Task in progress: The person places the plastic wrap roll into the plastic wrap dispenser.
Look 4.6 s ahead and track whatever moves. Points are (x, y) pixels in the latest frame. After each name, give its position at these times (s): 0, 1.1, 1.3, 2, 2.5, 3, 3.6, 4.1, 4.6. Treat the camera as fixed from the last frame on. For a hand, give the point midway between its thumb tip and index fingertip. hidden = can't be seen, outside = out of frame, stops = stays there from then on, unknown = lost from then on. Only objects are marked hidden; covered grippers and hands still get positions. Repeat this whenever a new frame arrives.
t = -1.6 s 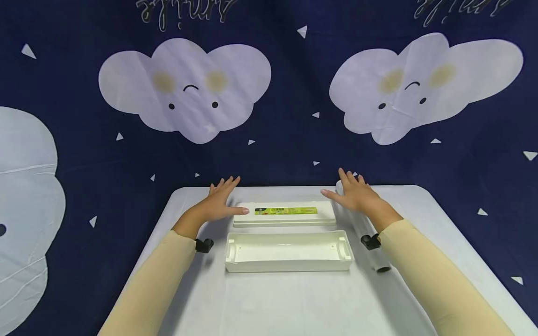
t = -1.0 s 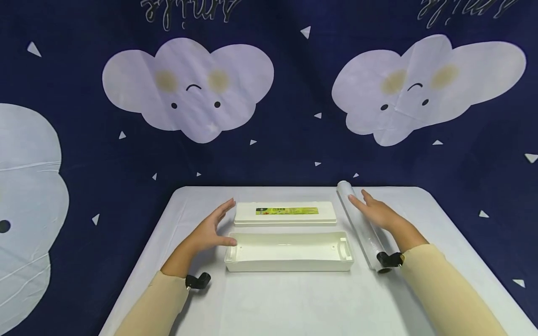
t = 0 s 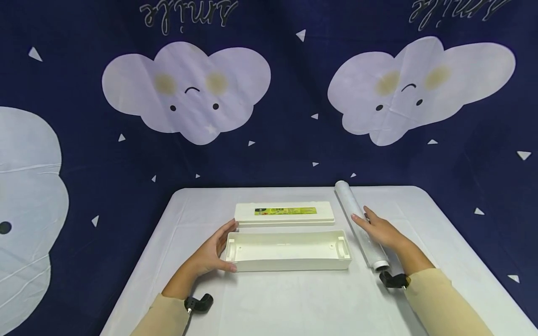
plastic wrap roll: (360, 223) (359, 223) (360, 223) (360, 223) (361, 219) (358, 211) (347, 204) (335, 205) (323, 210)
right hand: (361, 211) (357, 219) (359, 221) (360, 221) (362, 217) (360, 209) (349, 203) (338, 207) (326, 211)

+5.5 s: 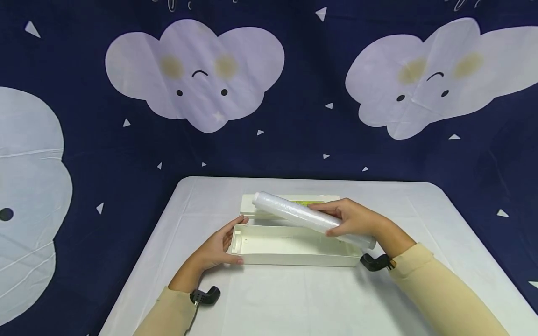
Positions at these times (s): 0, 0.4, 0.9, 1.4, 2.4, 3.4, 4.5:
plastic wrap roll: (313, 220) (304, 228) (301, 236) (297, 242) stops
right hand: (318, 222) (311, 230) (307, 238) (304, 242) stops

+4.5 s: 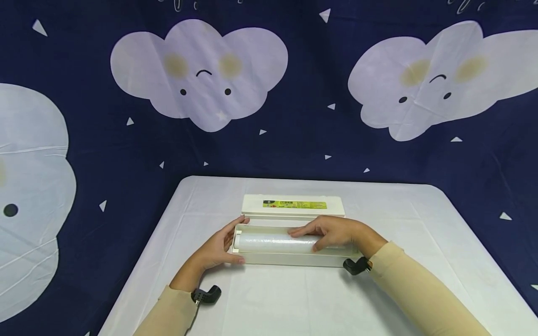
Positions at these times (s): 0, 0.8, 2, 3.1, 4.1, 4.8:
right hand: (303, 244) (303, 244) (348, 230) (351, 243) (352, 242) unknown

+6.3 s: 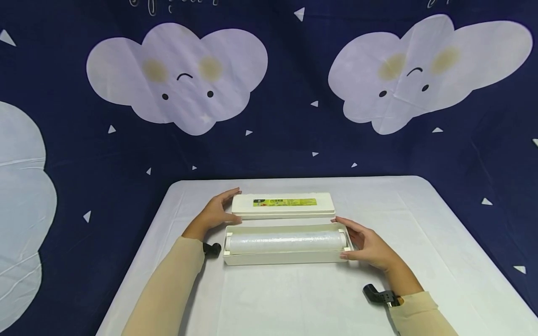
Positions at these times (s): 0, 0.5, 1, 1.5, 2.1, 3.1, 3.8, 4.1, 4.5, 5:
white dispenser lid with green label: (283, 204) (283, 204) (282, 203) (282, 201) (281, 197) (280, 201) (281, 207) (282, 211) (284, 216) (284, 217)
left hand: (241, 205) (241, 205) (239, 206) (237, 206) (233, 204) (229, 208) (226, 213) (226, 217) (228, 220) (226, 221)
right hand: (339, 238) (340, 238) (340, 238) (340, 238) (339, 238) (339, 238) (340, 238) (342, 232) (345, 225) (341, 222)

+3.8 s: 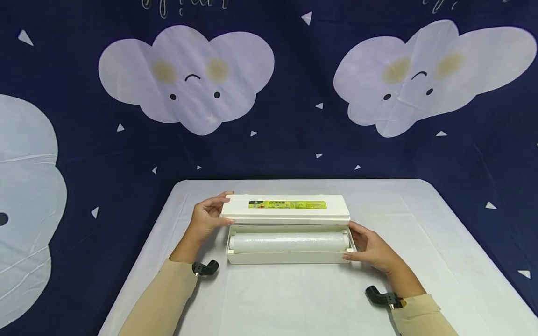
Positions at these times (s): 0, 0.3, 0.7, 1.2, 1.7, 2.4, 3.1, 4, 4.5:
white dispenser lid with green label: (286, 207) (287, 211) (288, 216) (288, 217) (289, 219) (291, 229) (291, 235) stops
left hand: (231, 213) (231, 216) (232, 219) (230, 221) (231, 225) (235, 237) (234, 244) (237, 245) (238, 240)
right hand: (343, 239) (345, 233) (349, 226) (345, 223) (345, 223) (347, 230) (347, 235) stops

